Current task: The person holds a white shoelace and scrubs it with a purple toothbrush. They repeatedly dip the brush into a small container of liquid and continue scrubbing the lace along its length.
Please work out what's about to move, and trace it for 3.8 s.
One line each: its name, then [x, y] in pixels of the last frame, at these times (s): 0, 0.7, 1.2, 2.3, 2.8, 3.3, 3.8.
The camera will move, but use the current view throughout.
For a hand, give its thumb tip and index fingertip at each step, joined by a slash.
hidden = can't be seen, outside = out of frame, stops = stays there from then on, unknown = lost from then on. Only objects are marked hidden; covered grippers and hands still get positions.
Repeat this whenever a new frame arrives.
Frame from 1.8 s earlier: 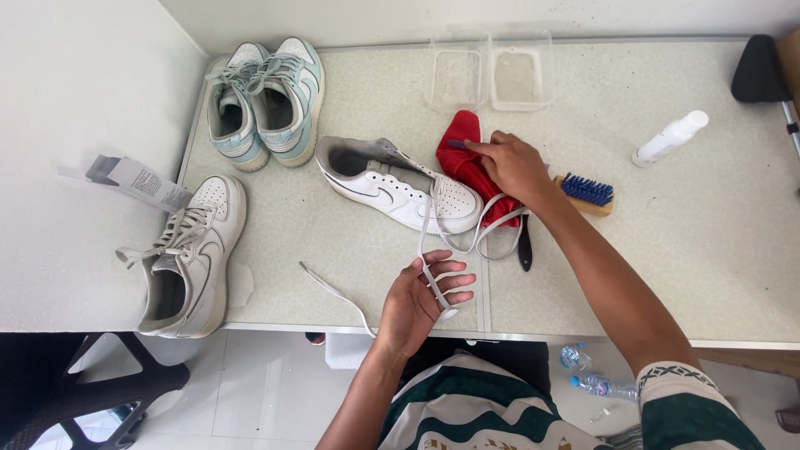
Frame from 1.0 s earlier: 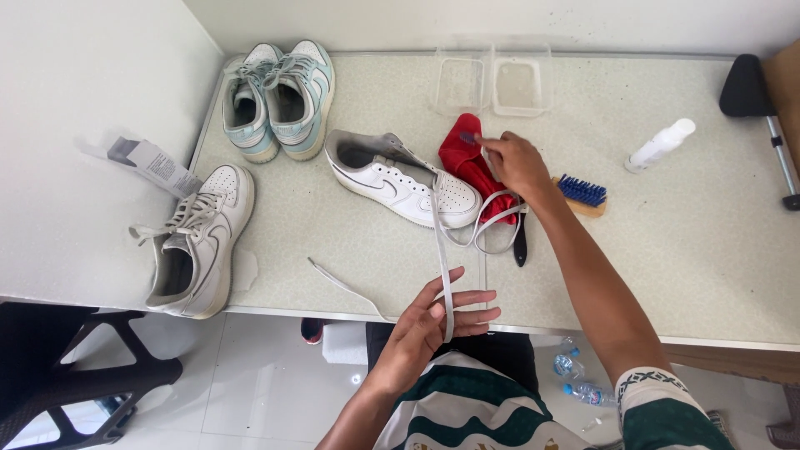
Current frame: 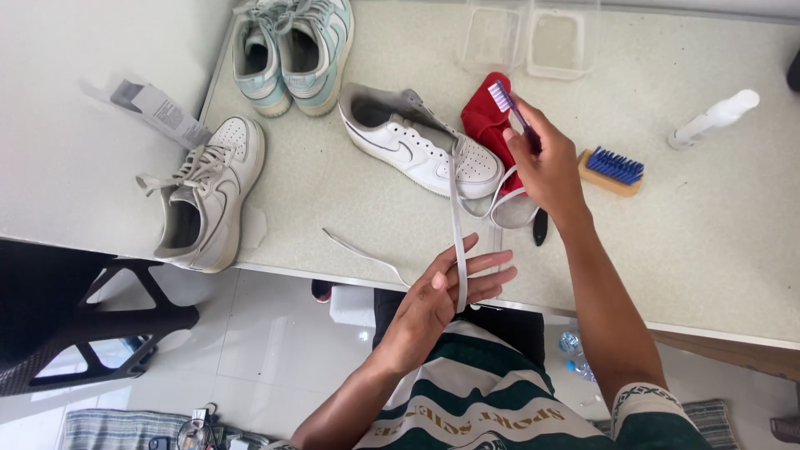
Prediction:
purple toothbrush: [522, 124] [523, 222] [541, 200] [529, 209] [466, 251] [426, 266] [427, 259]
white shoelace: [460, 256] [474, 270] [436, 234] [429, 241] [415, 287] [382, 279] [399, 283]
left hand: [442, 277]/[479, 233] [441, 296]/[497, 283] [385, 273]/[393, 274] [366, 285]/[365, 307] [361, 373]/[364, 382] [351, 380]/[353, 388] [339, 372]/[347, 385]
right hand: [508, 133]/[511, 96] [485, 236]/[503, 166] [494, 201]/[500, 177] [489, 213]/[485, 184] [487, 244]/[455, 259] [422, 243]/[435, 263] [424, 231]/[439, 248]

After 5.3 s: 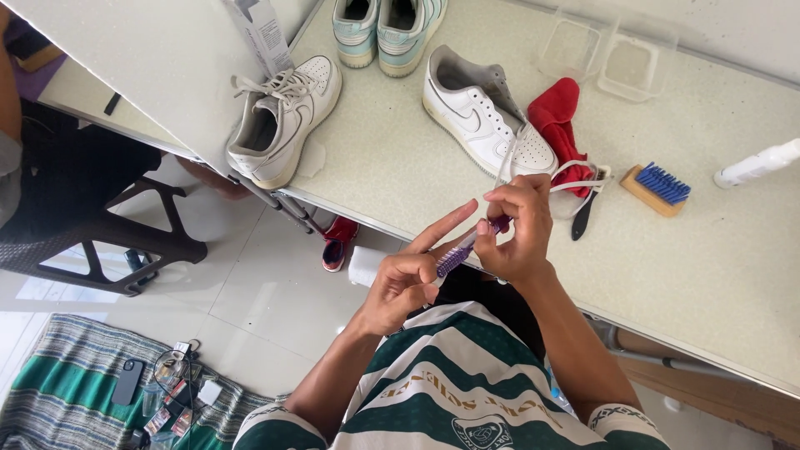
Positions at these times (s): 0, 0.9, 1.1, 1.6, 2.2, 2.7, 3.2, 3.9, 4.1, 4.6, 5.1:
purple toothbrush: [475, 240] [526, 224] [501, 237] [514, 226] [513, 234] [526, 204] [522, 228] [529, 196] [513, 216] [495, 234] [521, 211]
white shoelace: [475, 229] [480, 212] [487, 218] [490, 220] [495, 214] [491, 210] [501, 211] [490, 208] [495, 206] [498, 211] [485, 210]
left hand: [440, 293]/[435, 305] [429, 284]/[427, 296] [447, 296]/[445, 309] [444, 294]/[445, 307] [441, 282]/[435, 296] [446, 282]/[436, 297] [446, 269]/[432, 292] [441, 273]/[435, 288] [445, 276]/[434, 293] [452, 277]/[440, 291] [440, 283]/[437, 300]
right hand: [478, 219]/[488, 198] [533, 198]/[552, 171] [504, 211]/[521, 181] [517, 200]/[537, 171] [518, 204]/[540, 174] [535, 183]/[555, 155] [534, 203]/[555, 179] [537, 174]/[557, 148] [518, 194]/[536, 164] [498, 212]/[520, 187] [528, 187]/[556, 160]

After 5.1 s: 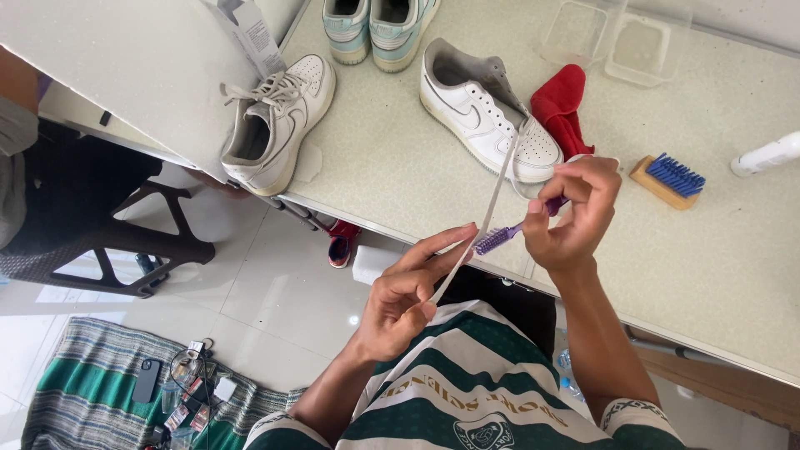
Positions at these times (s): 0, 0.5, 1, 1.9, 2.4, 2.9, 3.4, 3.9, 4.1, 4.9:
purple toothbrush: [522, 224] [497, 281] [511, 280] [486, 285] [520, 228] [527, 238] [540, 273] [594, 322] [585, 341] [570, 252]
white shoelace: [482, 229] [492, 266] [474, 278] [472, 268] [468, 248] [470, 228] [510, 243] [530, 284] [517, 294] [504, 252]
left hand: [438, 310]/[435, 326] [450, 328]/[452, 339] [437, 339]/[444, 341] [435, 321]/[439, 329] [437, 307]/[442, 313] [443, 316]/[433, 330] [469, 321]/[474, 329] [498, 350]/[507, 352] [496, 365]/[508, 368] [500, 301]/[525, 301]
right hand: [530, 198]/[559, 168] [504, 255]/[524, 228] [517, 250]/[549, 217] [493, 256]/[527, 226] [532, 203]/[563, 181] [557, 226]/[487, 230] [496, 261]/[484, 264] [529, 305]/[515, 289] [511, 321]/[506, 304] [529, 240]/[539, 219]

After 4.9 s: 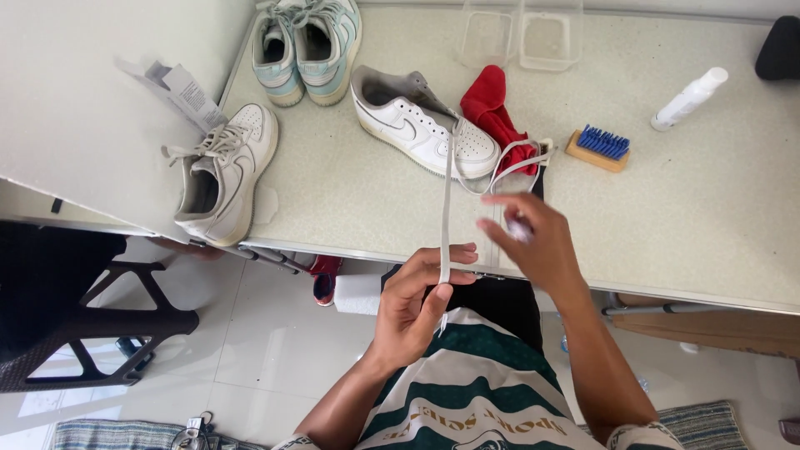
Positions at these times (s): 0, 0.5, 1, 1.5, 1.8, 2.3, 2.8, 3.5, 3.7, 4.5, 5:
purple toothbrush: [519, 229] [510, 123] [523, 124] [494, 160] [497, 164] [491, 180] [572, 107] [582, 149] [538, 173] [466, 187] [517, 153]
white shoelace: [445, 238] [479, 139] [484, 92] [481, 101] [478, 106] [472, 118] [506, 111] [512, 130] [490, 144] [449, 146] [440, 156]
left hand: [450, 284]/[475, 279] [487, 116]/[514, 110] [486, 55]/[514, 50] [492, 48]/[521, 35] [487, 49]/[519, 42] [483, 53]/[509, 42] [458, 86]/[503, 96] [447, 133]/[467, 121] [456, 151]/[486, 145] [416, 110]/[463, 116] [400, 110]/[465, 110]
right hand: [479, 227]/[485, 206] [500, 130]/[498, 105] [479, 134]/[483, 119] [457, 168]/[456, 168] [457, 172]/[456, 168] [456, 176]/[459, 171] [525, 103]/[539, 96] [524, 149]/[542, 141] [478, 184]/[486, 171] [415, 192]/[410, 189] [476, 162]/[469, 155]

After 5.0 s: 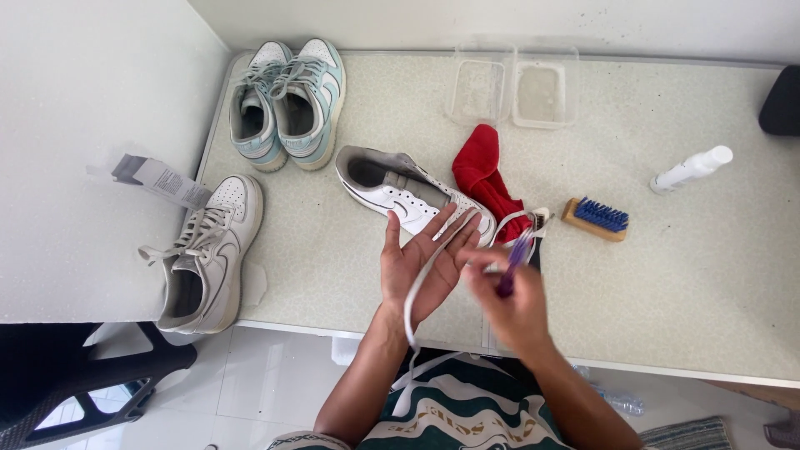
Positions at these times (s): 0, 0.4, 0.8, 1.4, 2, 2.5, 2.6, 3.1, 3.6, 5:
purple toothbrush: [512, 266] [526, 233] [525, 202] [538, 186] [431, 208] [419, 217] [418, 219] [474, 199] [483, 183] [399, 332]
white shoelace: [432, 257] [468, 246] [471, 249] [481, 234] [399, 257] [380, 263] [390, 273] [437, 251] [440, 258] [447, 199]
left hand: [388, 212]/[457, 205] [399, 208]/[476, 208] [467, 269]/[483, 229] [450, 258]/[472, 234] [342, 363]/[366, 313] [309, 326]/[306, 308] [384, 367]/[393, 352] [391, 262]/[427, 225] [381, 283]/[437, 248] [433, 215]/[446, 189]
right hand: [470, 274]/[462, 263] [505, 224]/[491, 207] [505, 226]/[501, 228] [505, 213]/[503, 216] [415, 242]/[410, 238] [405, 250]/[399, 250] [406, 254]/[405, 254] [456, 231]/[452, 233] [462, 211]/[458, 213] [402, 336]/[388, 323]

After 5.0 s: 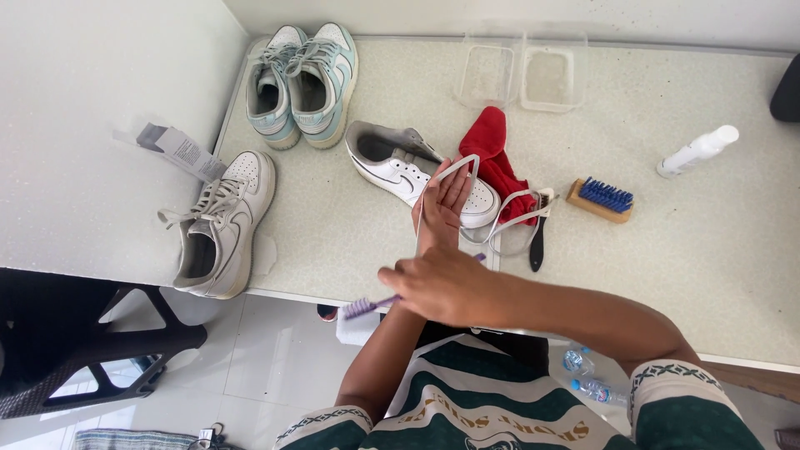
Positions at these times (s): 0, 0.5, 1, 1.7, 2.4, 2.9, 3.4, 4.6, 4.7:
purple toothbrush: [400, 295] outside [462, 414] [320, 444] [519, 189] [520, 179] [538, 183] [502, 196] [513, 191]
white shoelace: [450, 169] [416, 233] [429, 261] [432, 256] [454, 219] [461, 228] [472, 241] [460, 213] [460, 217]
left hand: [436, 184]/[449, 161] [412, 220]/[436, 199] [461, 236]/[461, 192] [447, 243]/[447, 200] [444, 249]/[446, 198] [452, 257]/[452, 204] [457, 276]/[459, 219] [446, 236]/[453, 183] [445, 236]/[455, 185]
right hand: [403, 299]/[390, 287] outside [455, 423]/[431, 404] [334, 443]/[298, 410] [481, 183]/[482, 184] [484, 169]/[489, 174] [500, 168]/[507, 176] [483, 202]/[482, 195] [483, 197]/[480, 187]

